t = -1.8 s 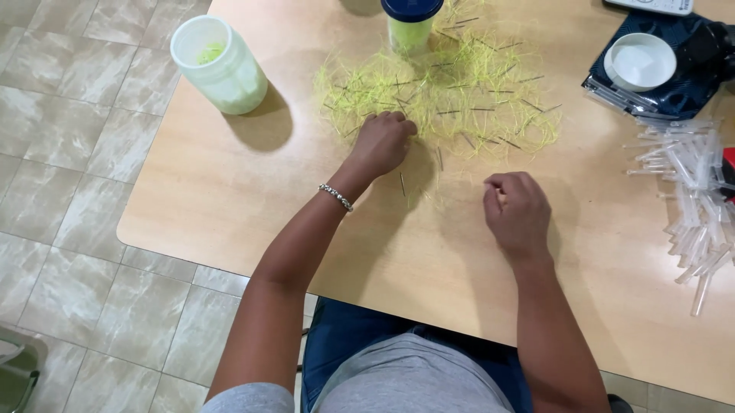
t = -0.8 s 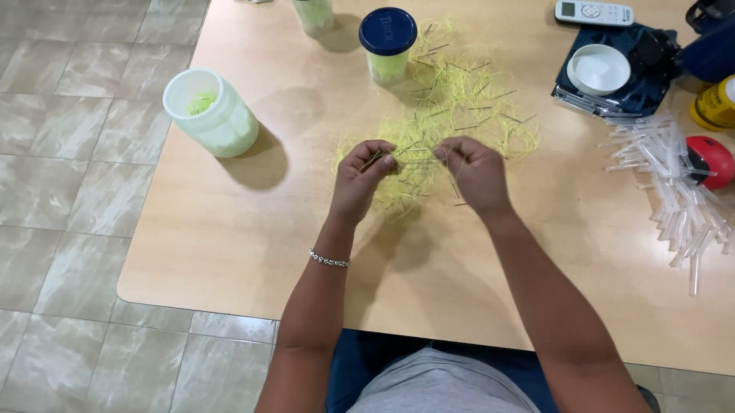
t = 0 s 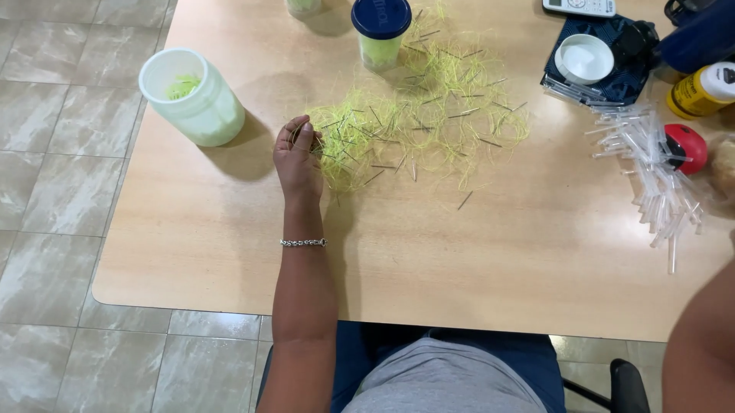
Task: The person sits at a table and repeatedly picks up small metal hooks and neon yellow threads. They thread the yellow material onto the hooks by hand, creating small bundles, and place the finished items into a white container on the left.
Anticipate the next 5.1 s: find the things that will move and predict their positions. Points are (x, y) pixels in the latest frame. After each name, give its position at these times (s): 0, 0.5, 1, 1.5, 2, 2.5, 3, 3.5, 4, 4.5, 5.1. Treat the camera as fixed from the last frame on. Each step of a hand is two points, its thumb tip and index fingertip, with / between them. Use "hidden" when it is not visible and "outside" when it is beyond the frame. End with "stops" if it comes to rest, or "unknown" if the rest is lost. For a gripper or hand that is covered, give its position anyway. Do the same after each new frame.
metal hook with neon yellow thread: (584, 126) (680, 153) (568, 146) (537, 164) (593, 147) (675, 146) (605, 161) (544, 175) (491, 187) (498, 190) (495, 181)
tangled bunch of yellow threads and hooks: (345, 138) (376, 127) stops
left hand: (310, 127)/(306, 119) (422, 191)/(414, 149) (461, 222)/(469, 191) (532, 197)/(523, 141) (477, 172)/(478, 173) (462, 175)/(461, 171) (387, 133)/(390, 129) (347, 134)/(345, 126) (484, 192)/(482, 185) (496, 190)/(494, 171) (485, 184)/(492, 175)

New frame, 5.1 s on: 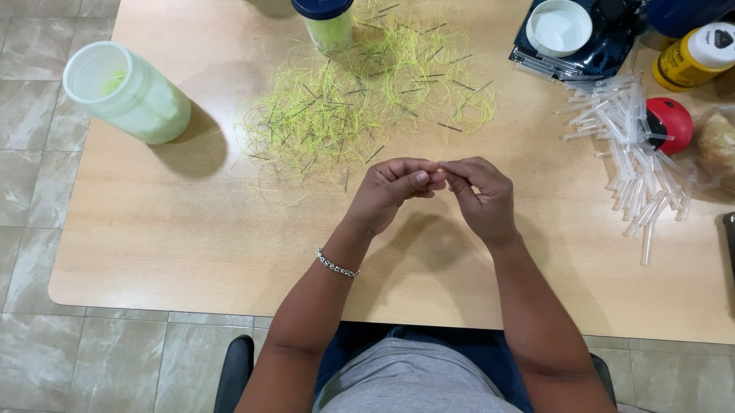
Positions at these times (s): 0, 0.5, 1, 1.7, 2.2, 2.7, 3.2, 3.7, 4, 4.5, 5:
metal hook with neon yellow thread: (439, 172) (418, 176) (366, 135) (420, 165) (444, 185) (435, 190) (437, 185) (414, 173) (420, 168) (392, 147) (429, 173)
left hand: (427, 176)/(436, 165) (418, 165)/(419, 144) (363, 137)/(357, 114) (411, 167)/(415, 149) (438, 189)/(443, 182) (437, 189)/(442, 180) (432, 193)/(435, 184) (410, 168)/(411, 148) (419, 171)/(418, 148) (383, 146)/(397, 137) (428, 180)/(431, 163)
right hand: (446, 172)/(443, 165) (433, 186)/(426, 183) (503, 263)/(499, 277) (648, 162)/(655, 142) (446, 179)/(444, 170) (445, 175)/(445, 171) (439, 175)/(438, 171) (431, 182)/(429, 176) (434, 189)/(427, 192) (666, 227)/(657, 206) (488, 166)/(483, 149)

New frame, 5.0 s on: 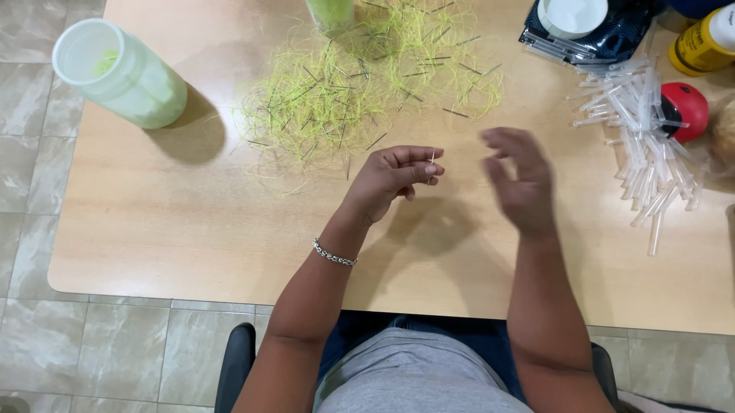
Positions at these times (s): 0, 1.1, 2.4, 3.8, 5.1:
metal hook with neon yellow thread: (433, 163) (444, 183) (418, 148) (418, 149) (434, 169)
left hand: (433, 170)/(435, 153) (437, 201)/(451, 168) (417, 156)/(419, 136) (420, 156)/(419, 130) (433, 178)/(438, 157)
right hand: (494, 156)/(490, 138) (448, 167)/(450, 163) outside (431, 178)/(426, 177) (473, 160)/(464, 145)

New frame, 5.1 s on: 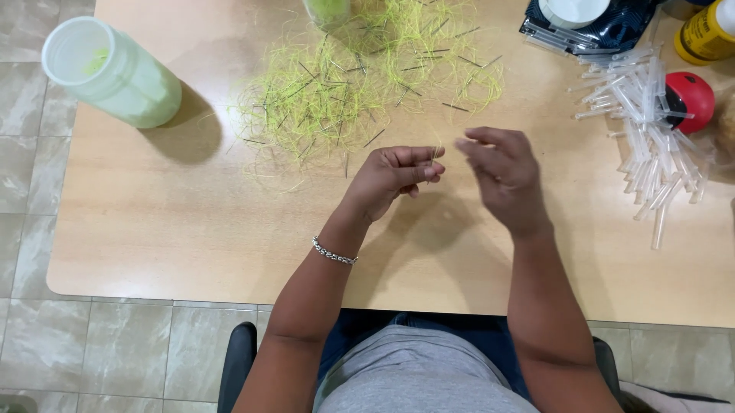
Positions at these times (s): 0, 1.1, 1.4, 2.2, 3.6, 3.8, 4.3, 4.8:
metal hook with neon yellow thread: (434, 164) (443, 190) (425, 162) (417, 135) (433, 154) (426, 145) (425, 139) (442, 170)
left hand: (433, 173)/(438, 152) (437, 202)/(452, 182) (422, 172)/(429, 146) (397, 147)/(420, 132) (434, 172)/(435, 138) (431, 164)/(428, 131) (410, 154)/(430, 135) (439, 190)/(447, 163)
right hand: (473, 154)/(464, 140) (453, 174)/(451, 168) (428, 185)/(424, 180) (710, 180)/(710, 169) (440, 173)/(436, 170) (440, 178)/(435, 177) (609, 174)/(618, 186) (472, 162)/(464, 143)

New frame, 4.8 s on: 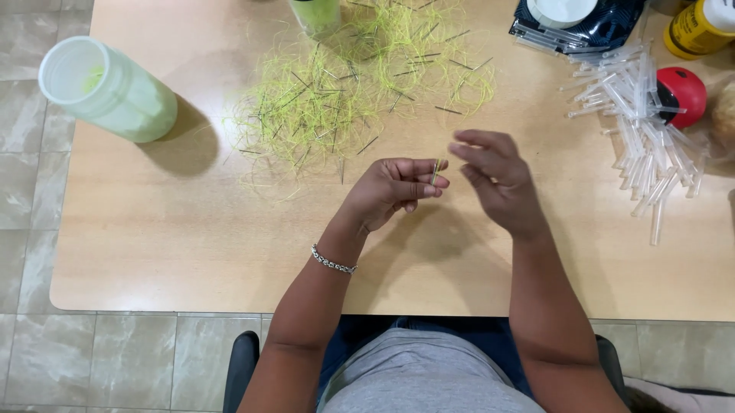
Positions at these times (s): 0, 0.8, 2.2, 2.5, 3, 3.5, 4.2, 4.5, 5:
metal hook with neon yellow thread: (435, 173) (437, 177) (437, 175) (438, 180) (427, 155) (437, 158) (432, 193) (432, 184) (437, 166)
left hand: (434, 193)/(440, 166) (434, 199)/(444, 169) (434, 186)/(442, 170) (433, 192)/(444, 177) (428, 169)/(429, 146) (430, 169)/(448, 157) (425, 198)/(427, 164) (429, 192)/(428, 149) (430, 170)/(428, 162)
right hand: (465, 164)/(455, 145) (448, 167)/(447, 167) (452, 163)/(444, 156) (451, 169)/(444, 164) (433, 174)/(429, 171) (438, 170)/(440, 176) (431, 199)/(427, 183) (437, 176)/(436, 177) (444, 162)/(445, 164)

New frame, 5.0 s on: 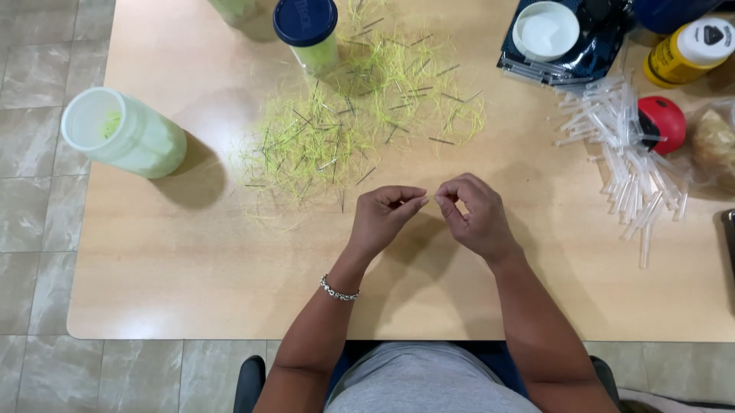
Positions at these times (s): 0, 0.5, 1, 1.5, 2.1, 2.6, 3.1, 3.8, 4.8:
metal hook with neon yellow thread: (431, 197) (417, 202) (453, 193) (525, 156) (660, 135) (639, 137) (555, 133) (412, 177) (408, 188)
small clear plastic tube: hidden hidden hidden hidden (575, 115) (563, 123) (431, 172) (394, 180) (402, 188)
left hand: (424, 201)/(423, 193) (417, 203)/(419, 204) (453, 195)/(449, 193) (521, 154)/(517, 156) (568, 125)/(565, 114) (560, 128)/(559, 122) (429, 168)/(434, 165) (393, 181)/(398, 174) (406, 190)/(408, 186)
right hand: (438, 194)/(439, 196) (423, 206)/(420, 194) (461, 189)/(468, 190) (533, 150)/(534, 153) (666, 137)/(663, 139) (643, 135)/(643, 138) (559, 128)/(560, 131) (417, 172)/(417, 175) (412, 184)/(414, 186)

